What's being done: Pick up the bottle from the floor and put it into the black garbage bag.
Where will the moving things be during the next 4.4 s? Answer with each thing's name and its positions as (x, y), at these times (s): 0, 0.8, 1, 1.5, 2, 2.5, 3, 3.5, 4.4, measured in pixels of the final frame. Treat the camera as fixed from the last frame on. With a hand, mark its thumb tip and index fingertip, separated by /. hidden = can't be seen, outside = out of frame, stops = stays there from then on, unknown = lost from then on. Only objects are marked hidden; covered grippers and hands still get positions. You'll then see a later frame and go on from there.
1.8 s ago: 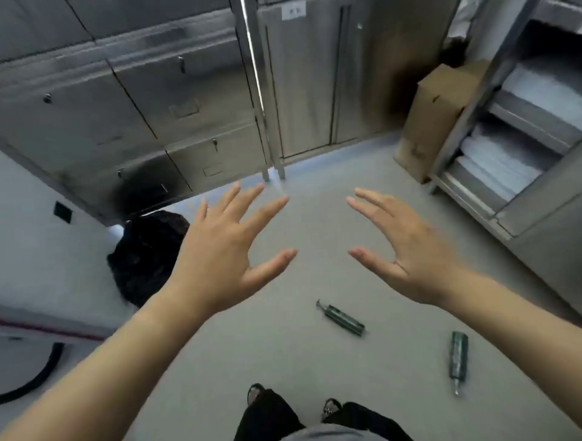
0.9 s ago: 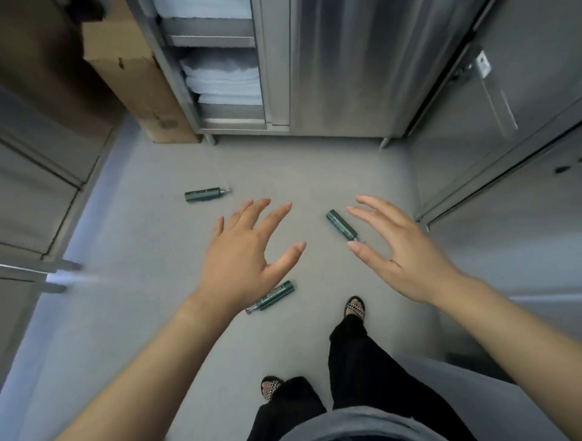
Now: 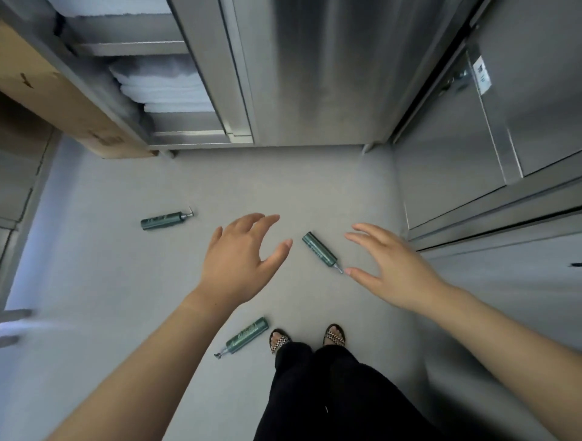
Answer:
green pump bottle: (321, 250) (321, 250) (318, 249) (312, 256) (294, 259) (266, 276) (259, 287) (272, 276) (273, 265)
green pump bottle: (246, 336) (246, 336) (246, 336) (246, 336) (246, 336) (246, 336) (248, 337) (250, 315) (246, 290)
left hand: (288, 240)/(278, 216) (304, 248)/(300, 240) (298, 255)/(296, 246) (289, 270)/(286, 257) (277, 277)/(274, 264) (249, 306)/(240, 298) (258, 332)/(250, 324) (256, 306)/(251, 299) (249, 280)/(238, 273)
right hand: (346, 269)/(345, 233) (312, 248)/(314, 232) (311, 249)/(314, 234) (309, 260)/(310, 243) (294, 264)/(292, 247) (265, 280)/(258, 264) (258, 293)/(250, 276) (270, 281)/(265, 264) (270, 270)/(268, 252)

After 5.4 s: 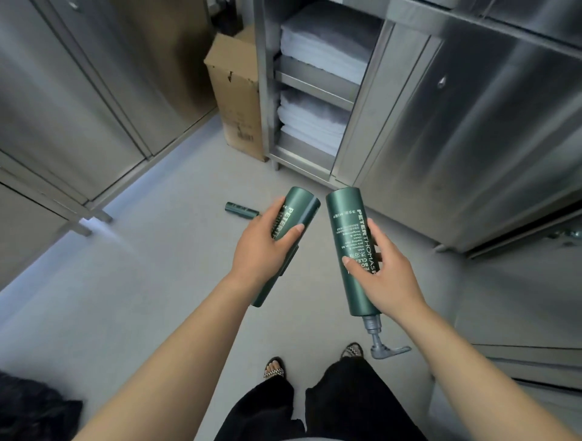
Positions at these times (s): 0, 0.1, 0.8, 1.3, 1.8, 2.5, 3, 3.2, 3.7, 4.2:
green pump bottle: (355, 255) (359, 244) (302, 160) (76, 233) outside outside outside outside outside outside
green pump bottle: (281, 244) (288, 243) (233, 226) (98, 314) outside outside outside outside outside outside
left hand: (300, 224)/(285, 194) (307, 220)/(293, 190) (251, 175)/(224, 151) (39, 277)/outside outside outside outside outside outside outside
right hand: (344, 260)/(365, 216) (348, 252)/(369, 208) (292, 180)/(295, 139) (95, 251)/(72, 205) outside outside outside outside outside outside

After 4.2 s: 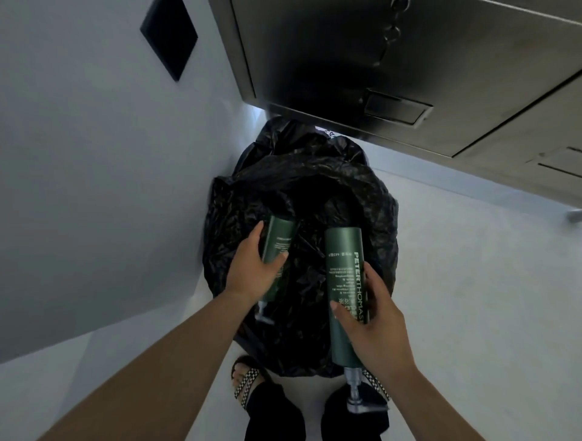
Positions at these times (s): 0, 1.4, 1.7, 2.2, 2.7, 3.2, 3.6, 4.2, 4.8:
green pump bottle: (347, 298) (301, 253) stops

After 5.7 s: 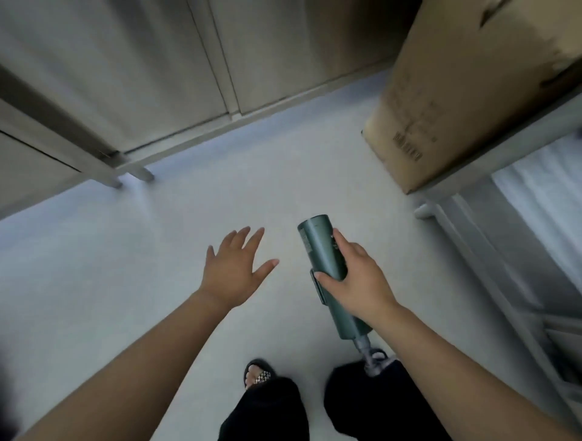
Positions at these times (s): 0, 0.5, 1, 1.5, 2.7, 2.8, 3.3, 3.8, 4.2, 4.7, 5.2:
green pump bottle: (334, 277) hidden hidden hidden hidden hidden hidden hidden hidden outside outside

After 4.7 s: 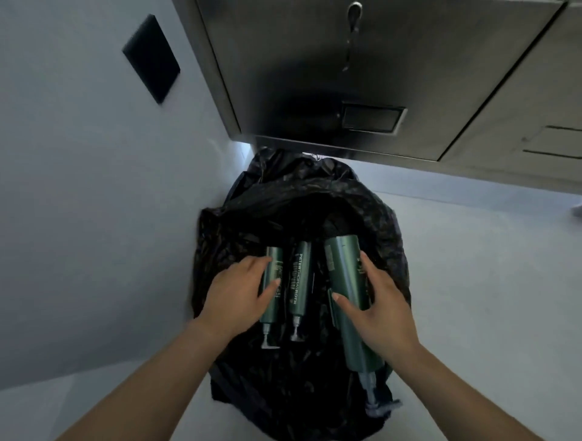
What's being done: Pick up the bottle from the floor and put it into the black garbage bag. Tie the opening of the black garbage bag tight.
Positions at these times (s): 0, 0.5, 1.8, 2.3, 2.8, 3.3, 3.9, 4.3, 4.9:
green pump bottle: (354, 303) (325, 286) (319, 282) stops
black garbage bag: (302, 293) (302, 293) (302, 293) (302, 293) (302, 293) (291, 283) (278, 299) (294, 297) (306, 293)
left hand: (279, 279)/(271, 254) (286, 284)/(280, 262) (318, 288)/(314, 264) (373, 290)/(370, 271) (350, 278)/(349, 259) (246, 258)/(247, 250) (266, 272)/(267, 266) (303, 273)/(300, 273) (318, 267)/(317, 271)
right hand: (332, 295)/(359, 247) (309, 286)/(331, 250) (414, 250)/(413, 244) (400, 254)/(403, 255) (400, 253)/(413, 228) (306, 277)/(301, 265) (261, 297)/(262, 252) (300, 304)/(300, 257) (331, 280)/(329, 279)

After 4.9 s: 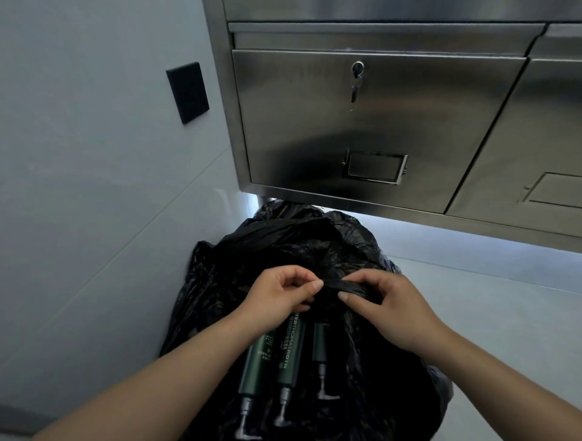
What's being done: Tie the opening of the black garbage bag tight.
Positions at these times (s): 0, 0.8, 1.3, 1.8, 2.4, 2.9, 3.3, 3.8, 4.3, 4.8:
green pump bottle: (291, 350) (291, 350) (291, 350) (291, 350) (291, 350) (291, 350) (352, 301) hidden hidden hidden
green pump bottle: (256, 356) (256, 356) (256, 356) (256, 356) (256, 356) (256, 356) (313, 347) (322, 367) stops
black garbage bag: (305, 327) (274, 327) (263, 324) (272, 321) (285, 317) (297, 321) (388, 255) (381, 288) (359, 275) (351, 287)
left hand: (322, 284)/(321, 285) (253, 311)/(248, 310) (233, 297)/(227, 297) (241, 311)/(238, 312) (203, 305)/(192, 273) (239, 276)/(243, 253) (326, 106)/(343, 87) (360, 207)/(353, 204) (337, 196)/(344, 202) (326, 200)/(325, 177)
right hand: (338, 296)/(336, 291) (260, 325)/(262, 316) (226, 310)/(234, 285) (246, 320)/(240, 308) (276, 295)/(275, 283) (346, 267)/(343, 256) (577, 51)/(567, 37) (440, 204)/(435, 193) (401, 203)/(401, 186) (396, 205)/(394, 191)

